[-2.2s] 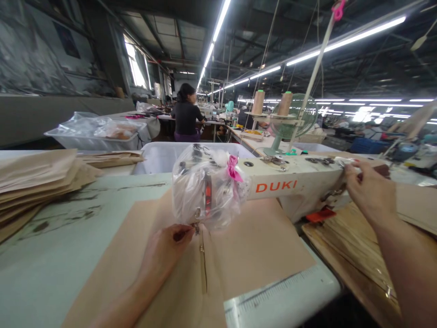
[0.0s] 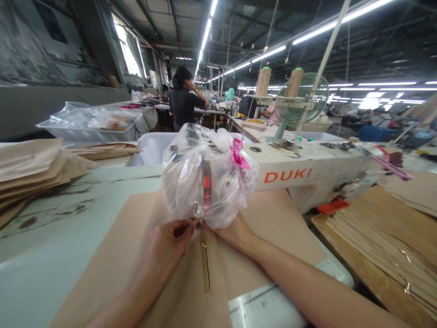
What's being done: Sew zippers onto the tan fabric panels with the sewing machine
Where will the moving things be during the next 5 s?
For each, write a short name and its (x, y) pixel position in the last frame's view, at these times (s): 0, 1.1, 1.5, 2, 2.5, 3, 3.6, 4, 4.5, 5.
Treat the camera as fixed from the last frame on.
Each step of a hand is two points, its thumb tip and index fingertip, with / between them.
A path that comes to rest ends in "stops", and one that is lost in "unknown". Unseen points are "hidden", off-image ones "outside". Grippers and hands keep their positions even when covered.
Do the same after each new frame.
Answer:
left hand: (196, 222)/(194, 227) (195, 223)/(195, 228) (195, 223)/(195, 228) (196, 222)/(196, 227) (198, 227)/(196, 227) (195, 225)/(194, 227) (194, 224)/(194, 227) (195, 223)/(194, 228) (197, 231)/(203, 230) (199, 229)/(204, 230)
right hand: (203, 221)/(203, 213) (206, 220)/(205, 204) (203, 224)/(203, 212) (201, 224)/(200, 214) (201, 224)/(199, 210) (203, 222)/(202, 218) (202, 222)/(200, 214) (203, 224)/(199, 219) (205, 218)/(206, 230) (199, 234)/(207, 235)

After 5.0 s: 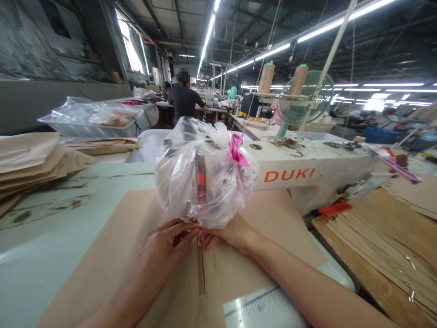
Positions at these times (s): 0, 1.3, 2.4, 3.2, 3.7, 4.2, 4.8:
left hand: (195, 229)/(200, 229) (189, 224)/(190, 228) (187, 224)/(191, 227) (188, 225)/(193, 224) (188, 226)/(194, 225) (189, 224)/(190, 226) (189, 222)/(190, 225)
right hand: (195, 233)/(204, 235) (210, 223)/(214, 232) (202, 220)/(202, 217) (198, 222)/(196, 212) (197, 221)/(193, 210) (202, 221)/(200, 219) (199, 222)/(197, 215)

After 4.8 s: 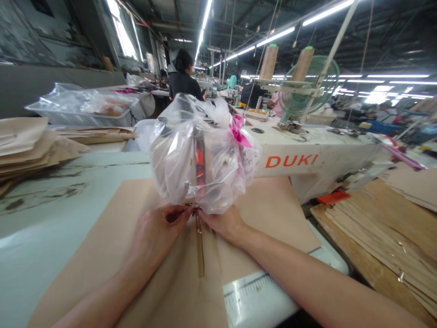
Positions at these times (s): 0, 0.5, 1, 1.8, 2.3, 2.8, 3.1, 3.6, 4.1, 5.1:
tan fabric panel with zipper: (197, 249) (197, 248) (197, 249) (198, 248) (197, 248) (198, 248) (198, 248) (196, 247) (198, 247) (159, 290)
left hand: (188, 209)/(188, 213) (188, 211)/(189, 213) (188, 210)/(189, 212) (189, 211)/(189, 212) (187, 214)/(188, 213) (191, 218)/(197, 215) (194, 215)/(197, 218) (188, 212)/(190, 214) (189, 213)/(188, 216) (173, 231)/(164, 222)
right hand: (198, 210)/(195, 204) (198, 211)/(194, 204) (199, 209)/(195, 202) (203, 209)/(202, 205) (204, 208)/(205, 209) (194, 217)/(202, 220) (197, 217)/(204, 224) (206, 207)/(213, 219) (208, 205)/(202, 197) (140, 281)/(144, 235)

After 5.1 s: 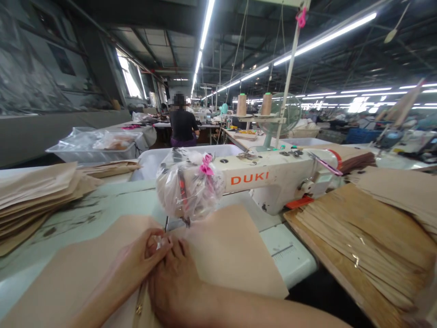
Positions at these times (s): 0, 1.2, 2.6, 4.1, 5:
tan fabric panel with zipper: (160, 287) (161, 278) (167, 270) (166, 278) (166, 276)
left hand: (171, 239)/(164, 235) (164, 230)/(160, 232) (184, 223)/(183, 226) (181, 226)/(181, 227) (182, 225)/(185, 226)
right hand: (147, 281)/(150, 245) (169, 241)/(178, 240) (203, 220)/(199, 223) (201, 218)/(197, 217) unknown

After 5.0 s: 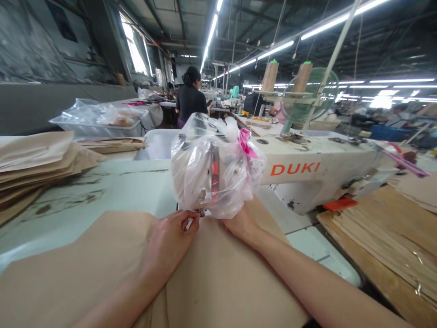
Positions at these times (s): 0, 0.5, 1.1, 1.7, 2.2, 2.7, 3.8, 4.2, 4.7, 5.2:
tan fabric panel with zipper: (178, 278) (180, 273) (181, 273) (178, 288) (177, 289) stops
left hand: (196, 218)/(199, 218) (195, 218)/(200, 218) (198, 217)/(196, 218) (198, 217)/(193, 215) (198, 216)/(192, 215) (198, 215)/(191, 214) (199, 214)/(194, 214) (199, 215)/(194, 216) (198, 216)/(196, 217) (199, 215)/(198, 217)

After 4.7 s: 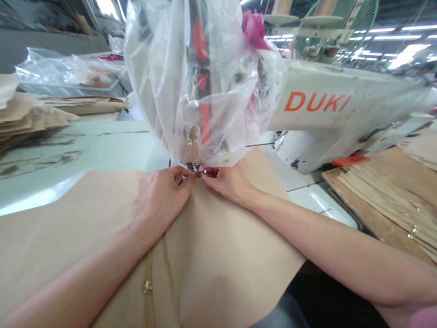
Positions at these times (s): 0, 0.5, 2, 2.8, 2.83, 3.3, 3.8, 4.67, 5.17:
tan fabric panel with zipper: (174, 242) (173, 242) (182, 221) (178, 220) (179, 220) (178, 221) (180, 225) (180, 232) (176, 236)
left hand: (192, 174)/(191, 177) (193, 173)/(192, 177) (196, 179)/(203, 180) (189, 175)/(191, 177) (189, 176)/(191, 177) (189, 175)/(189, 177) (191, 175)/(188, 179) unknown
right hand: (204, 174)/(204, 177) (204, 174)/(203, 174) (197, 169)/(207, 182) (219, 177)/(223, 187) (219, 177)/(223, 187) (221, 177)/(223, 185) (219, 172)/(214, 175) (209, 176)/(210, 177) (209, 175)/(209, 171)

